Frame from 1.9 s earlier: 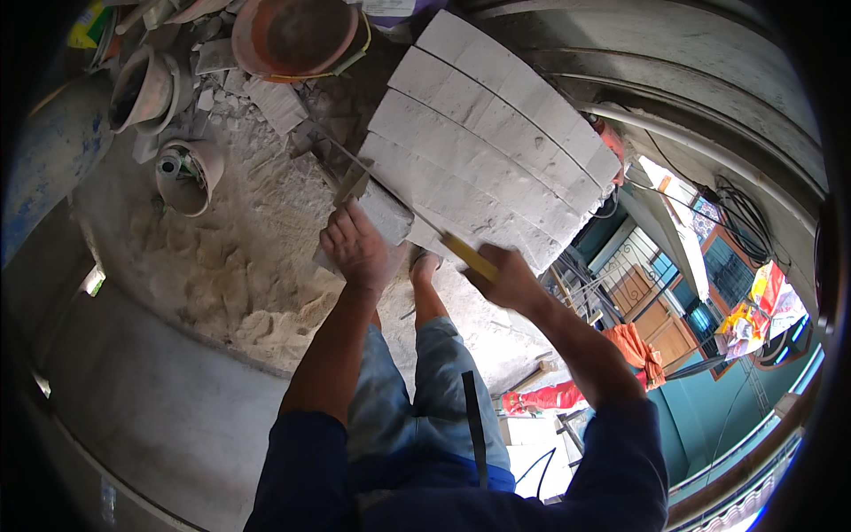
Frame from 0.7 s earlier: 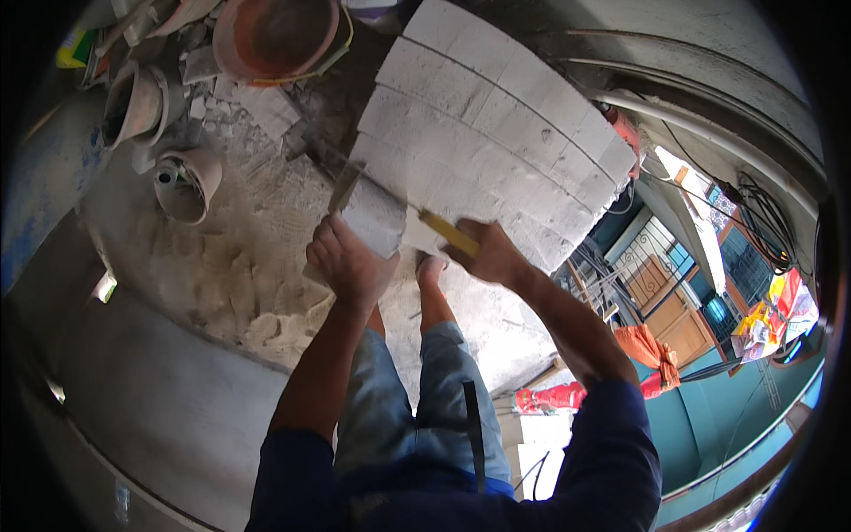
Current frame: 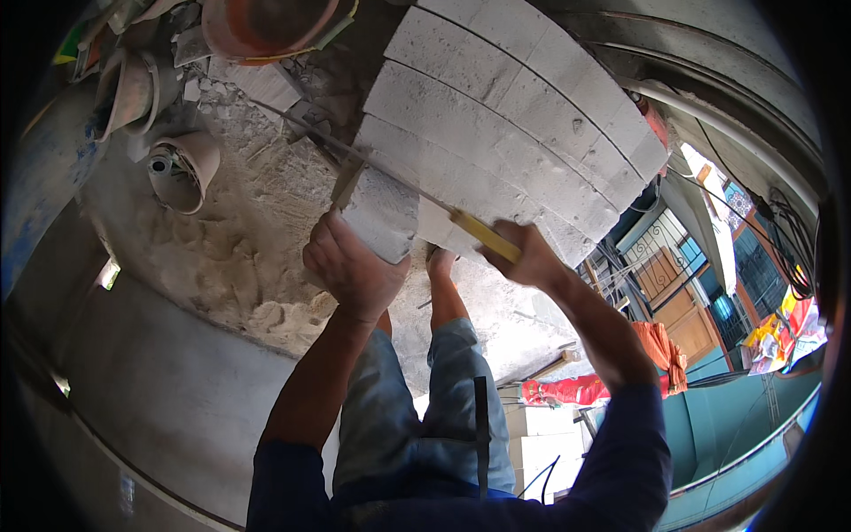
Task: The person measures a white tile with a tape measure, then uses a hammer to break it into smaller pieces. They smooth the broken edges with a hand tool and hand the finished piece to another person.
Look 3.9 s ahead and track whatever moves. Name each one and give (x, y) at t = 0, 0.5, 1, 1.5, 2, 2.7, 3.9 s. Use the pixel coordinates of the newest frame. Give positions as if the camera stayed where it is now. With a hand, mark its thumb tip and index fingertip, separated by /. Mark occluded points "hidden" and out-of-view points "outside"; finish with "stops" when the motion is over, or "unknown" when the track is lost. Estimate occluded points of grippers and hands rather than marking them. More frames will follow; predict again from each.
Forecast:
hand saw with yellow handle: (415, 190) (403, 172) (413, 232) (380, 187) (470, 250) (438, 260) (423, 265)
right hand: (485, 259)/(493, 248) (460, 231)/(467, 220) (495, 316)/(508, 311) (452, 259)/(468, 251) (527, 347)/(547, 346) (497, 347)/(520, 344) (479, 360)/(500, 352)

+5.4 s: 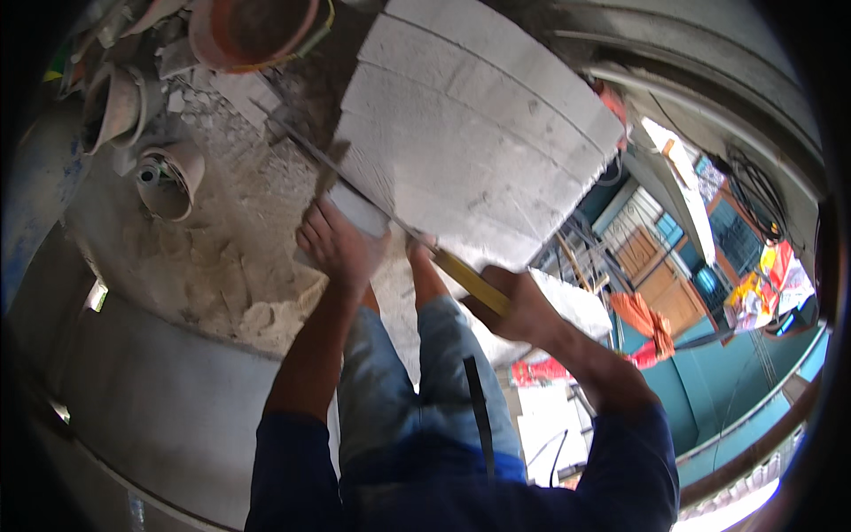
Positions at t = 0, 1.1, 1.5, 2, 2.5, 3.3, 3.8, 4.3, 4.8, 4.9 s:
hand saw with yellow handle: (403, 226) (384, 173) (388, 176) (401, 180) (414, 146) stops
cut white concrete block: (356, 213) (351, 199) (318, 193) (319, 190) (324, 193) (415, 464) outside outside outside outside
left hand: (380, 229)/(324, 195) (367, 225)/(312, 186) (313, 204)/(265, 155) (303, 196)/(263, 145) (322, 200)/(263, 156) (385, 481)/(418, 428) outside/(499, 515) outside outside outside/(653, 531)
right hand: (461, 298)/(469, 284) (433, 219)/(443, 210) (431, 219)/(439, 209) (434, 212)/(437, 203) (490, 199)/(506, 185) (462, 464)/(484, 416) outside/(478, 523) outside outside outside

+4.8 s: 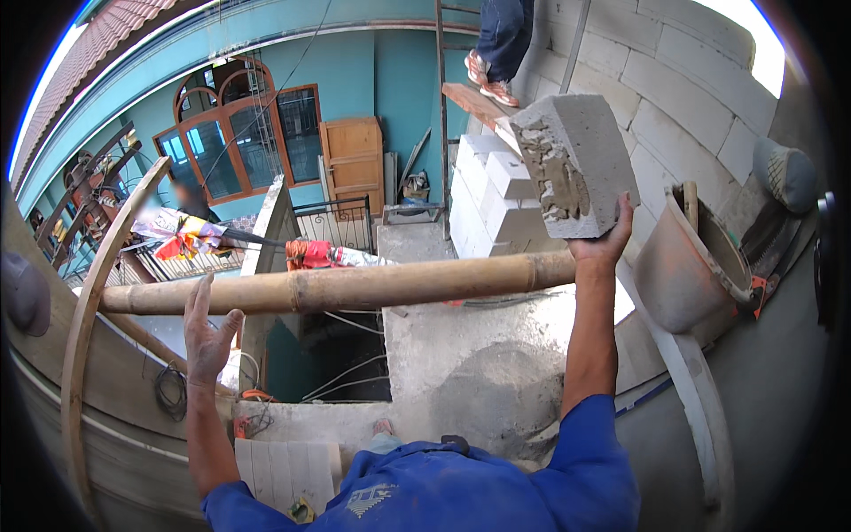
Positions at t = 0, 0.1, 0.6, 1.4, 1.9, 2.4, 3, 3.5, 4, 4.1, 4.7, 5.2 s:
cut white concrete block: (574, 165) (578, 144) (586, 86) (576, 88) (574, 82) (581, 44) hidden hidden hidden hidden hidden hidden
left hand: (245, 311)/(213, 273) (244, 293)/(218, 258) (259, 279)/(246, 261) (241, 271)/(226, 259) (245, 264)/(230, 261) (247, 265)/(229, 261) (257, 298)/(243, 284) (330, 408)/(351, 403) (369, 373)/(358, 379) (331, 358)/(296, 365) (264, 485)/(171, 378) (265, 508)/(177, 395)
right hand: (626, 191)/(606, 174) (625, 173)/(607, 160) (621, 102)/(610, 107) (602, 99)/(593, 107) (602, 93)/(598, 107) (609, 64)/(608, 77) (494, 211)/(469, 173) (328, 424)/(319, 400) (462, 422)/(472, 412) (475, 427)/(485, 420) (472, 409)/(477, 398) (469, 407)/(472, 389)

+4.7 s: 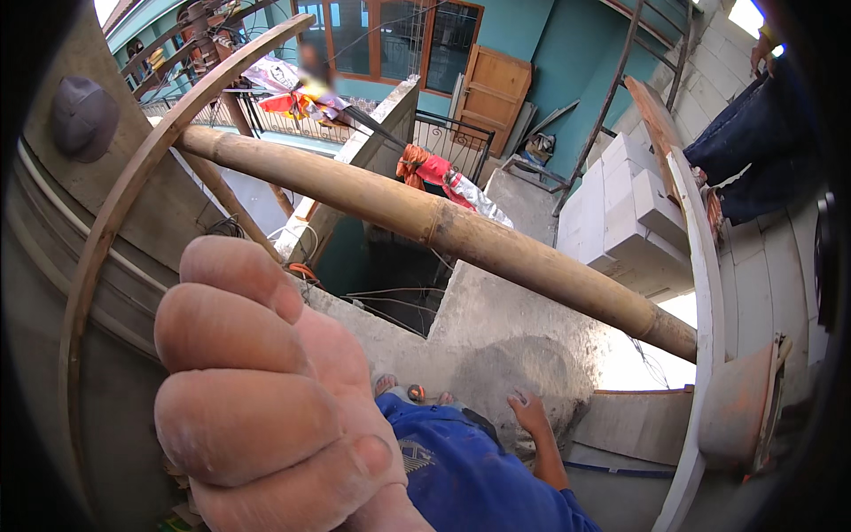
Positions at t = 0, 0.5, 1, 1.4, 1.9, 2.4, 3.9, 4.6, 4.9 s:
mortar bucket with trowel: (739, 406) (739, 406) (739, 406) (739, 406) (751, 402) (753, 355) (344, 406) (334, 459) (314, 482)
left hand: outside/(344, 471) outside/(357, 504) outside/(568, 461) outside/(629, 443) (637, 408)/(612, 369) (553, 386)/(526, 387) (296, 498)/(311, 484) outside/(325, 528) outside
right hand: (508, 399)/(516, 390) (518, 404)/(527, 387) (627, 475)/(646, 440) unknown

